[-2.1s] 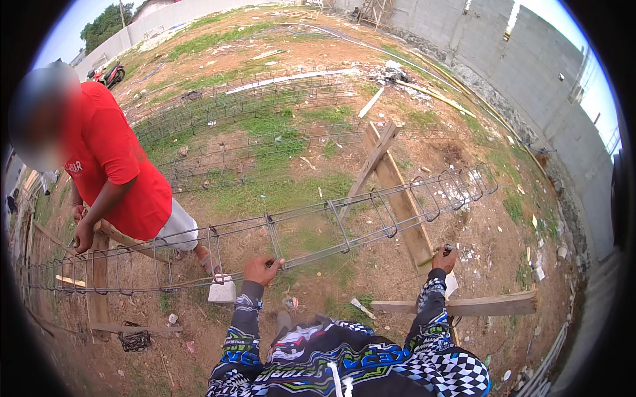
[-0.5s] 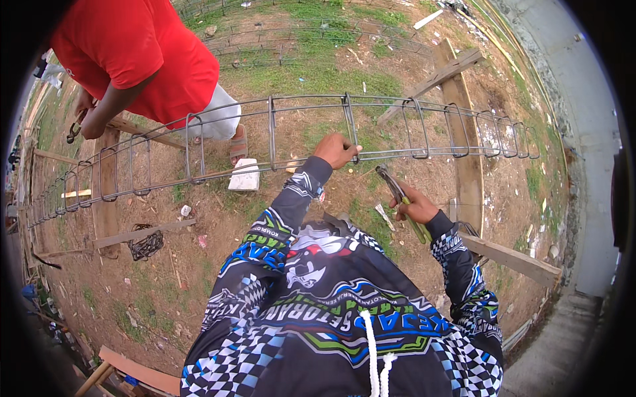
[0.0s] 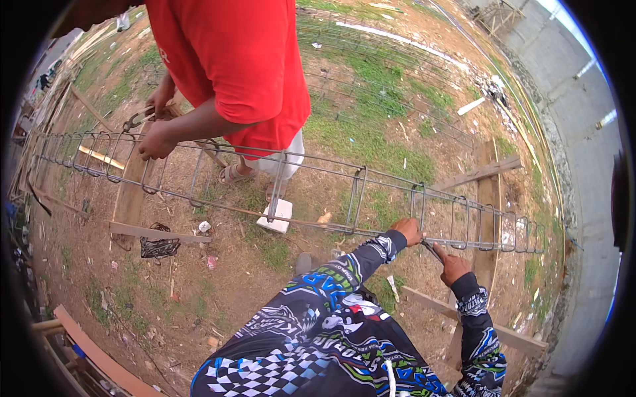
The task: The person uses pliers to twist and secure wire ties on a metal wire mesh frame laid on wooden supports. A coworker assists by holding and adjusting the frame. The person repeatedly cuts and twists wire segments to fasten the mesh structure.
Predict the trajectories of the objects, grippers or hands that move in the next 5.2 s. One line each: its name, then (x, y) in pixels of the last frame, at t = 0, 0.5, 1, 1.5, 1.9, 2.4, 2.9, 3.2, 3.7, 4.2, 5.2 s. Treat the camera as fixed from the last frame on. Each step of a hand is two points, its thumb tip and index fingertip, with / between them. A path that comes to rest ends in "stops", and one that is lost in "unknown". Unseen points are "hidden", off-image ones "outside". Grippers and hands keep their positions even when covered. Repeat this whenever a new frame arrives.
pliers with yellow-green handles: (433, 251) (441, 248) (436, 251) (445, 254) (422, 260) (432, 278) (441, 253) (439, 272) (444, 250) (435, 273) (438, 263)
left hand: (423, 234)/(413, 235) (428, 232)/(422, 228) (429, 234)/(426, 227) (430, 235)/(428, 229) (422, 232)/(413, 235) stops
right hand: (447, 271)/(436, 243) (452, 265)/(443, 237) (443, 268)/(440, 248) (449, 260)/(452, 254) (421, 266)/(424, 269) (425, 273)/(426, 280) (443, 267)/(452, 252) (433, 273)/(439, 279) (450, 260)/(456, 242) (432, 281)/(432, 285) (442, 283)/(459, 273)

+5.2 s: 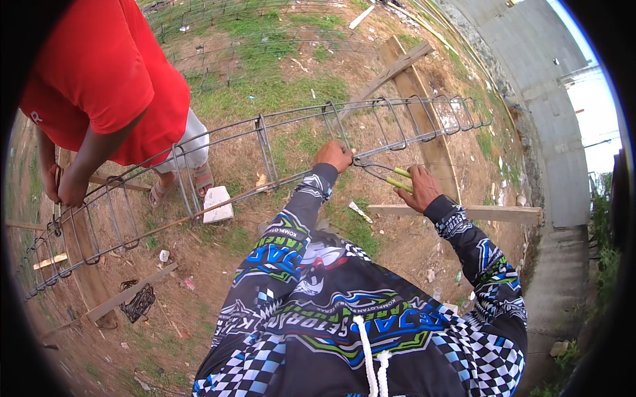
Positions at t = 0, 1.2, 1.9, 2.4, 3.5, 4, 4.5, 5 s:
pliers with yellow-green handles: (384, 174) (390, 183) (380, 174) (380, 188) (348, 203) (342, 174) (362, 190) (340, 175)
thin tie wire: hidden hidden hidden hidden (260, 282) (244, 296) (209, 284) (229, 269)
left hand: (354, 151)/(342, 159) (356, 156)/(346, 163) (356, 153)/(344, 161) (374, 184)/(367, 192) (257, 274)/(258, 279) (244, 288)/(247, 290) (211, 277)/(213, 280) (235, 263)/(234, 266)
right hand: (398, 191)/(411, 173) (403, 180)/(404, 195) (399, 192)/(400, 174) (382, 199)/(382, 205) (350, 210)/(346, 198) (352, 183)/(349, 170) (366, 193)/(365, 177) (336, 177)/(337, 174)

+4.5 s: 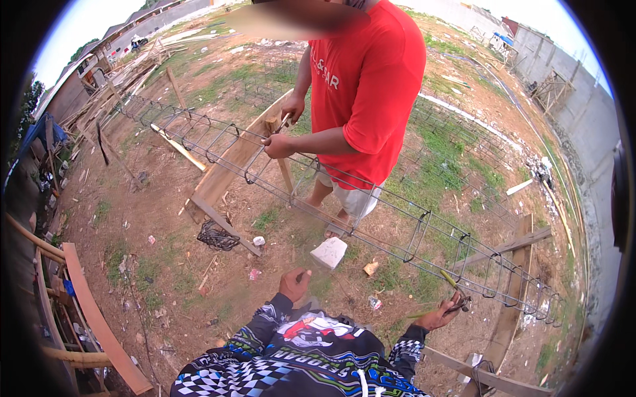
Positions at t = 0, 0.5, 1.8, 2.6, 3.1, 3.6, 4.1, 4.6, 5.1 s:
pliers with yellow-green handles: (453, 296) (440, 288) (427, 273) stops
thin tie wire: (301, 276) (329, 280) (378, 291) (401, 257) (397, 265) (401, 271) (417, 251) hidden hidden
left hand: (309, 274)/(306, 277) (338, 279)/(333, 282) (382, 284)/(378, 288) (413, 243)/(411, 242) (407, 251)/(399, 251) (413, 257)/(404, 261) (418, 257)/(406, 257) stops
right hand: (453, 301)/(458, 292) (436, 288)/(437, 288) (387, 295)/(383, 295) (400, 276)/(396, 274) (396, 276)/(394, 271) (402, 280)/(398, 278) (422, 249)/(426, 249) (421, 252)/(431, 247) (408, 274)/(413, 269)

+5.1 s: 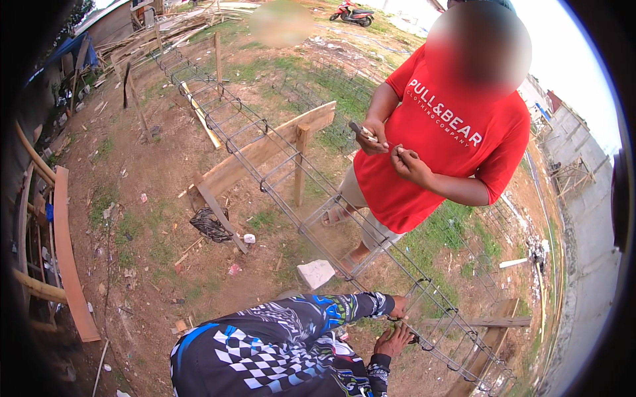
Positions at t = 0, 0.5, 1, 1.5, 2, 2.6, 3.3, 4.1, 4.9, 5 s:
pliers with yellow-green handles: (410, 335) (410, 335) (410, 335) (410, 335) (410, 341) (394, 389) (400, 338) (390, 339) (383, 348) (376, 344)
right hand: (390, 330)/(396, 327) (374, 336)/(380, 331) (401, 332)/(398, 336) (389, 338)/(382, 337) (406, 338)/(409, 343) (399, 386)/(400, 380) (395, 361)/(404, 333) (382, 348)/(392, 345) (373, 343)/(373, 348) (367, 340)/(367, 344)

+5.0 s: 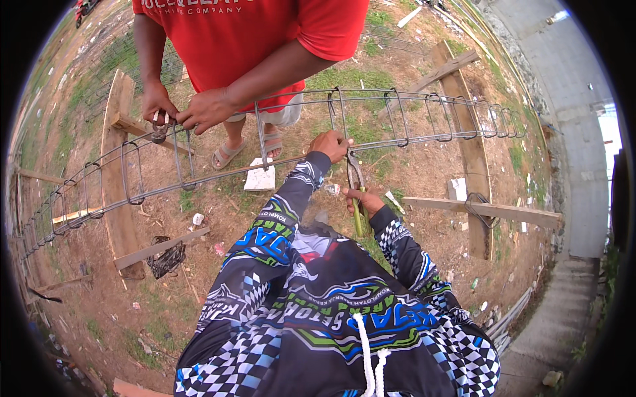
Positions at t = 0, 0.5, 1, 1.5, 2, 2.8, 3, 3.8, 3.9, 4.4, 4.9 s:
pliers with yellow-green handles: (356, 189) (370, 164) (374, 163) (370, 162) (378, 163) (375, 169) (373, 169) (373, 167) (375, 180) (377, 161) (372, 167)
right hand: (347, 191)/(351, 192) (380, 181)/(387, 172) (382, 181)/(390, 163) (383, 180)/(390, 168) (391, 180)/(401, 162) (389, 195)/(396, 170) (385, 194)/(390, 173) (384, 182)/(387, 180) (381, 183)/(382, 193) (393, 178)/(401, 163) (375, 193)/(382, 184)

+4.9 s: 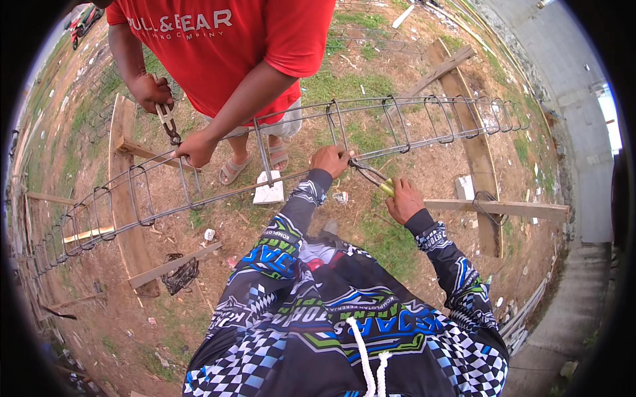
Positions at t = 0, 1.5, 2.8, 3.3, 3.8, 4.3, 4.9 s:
pliers with yellow-green handles: (375, 177) (405, 194) (494, 167) (486, 163) stops
thin tie wire: hidden (306, 207) (422, 150) (464, 144) (449, 144) (451, 132) (429, 131)
left hand: (352, 152)/(342, 159) (314, 202)/(314, 199) (428, 147)/(426, 144) (461, 137)/(457, 135) (450, 136)/(445, 131) (452, 126)/(447, 124) (434, 133)/(426, 127)
right hand: (380, 202)/(386, 193) (397, 191)/(395, 182) (504, 162)/(500, 165) (472, 151)/(468, 147) (454, 153)/(447, 153) (460, 144)/(452, 141) (446, 168)/(439, 167)

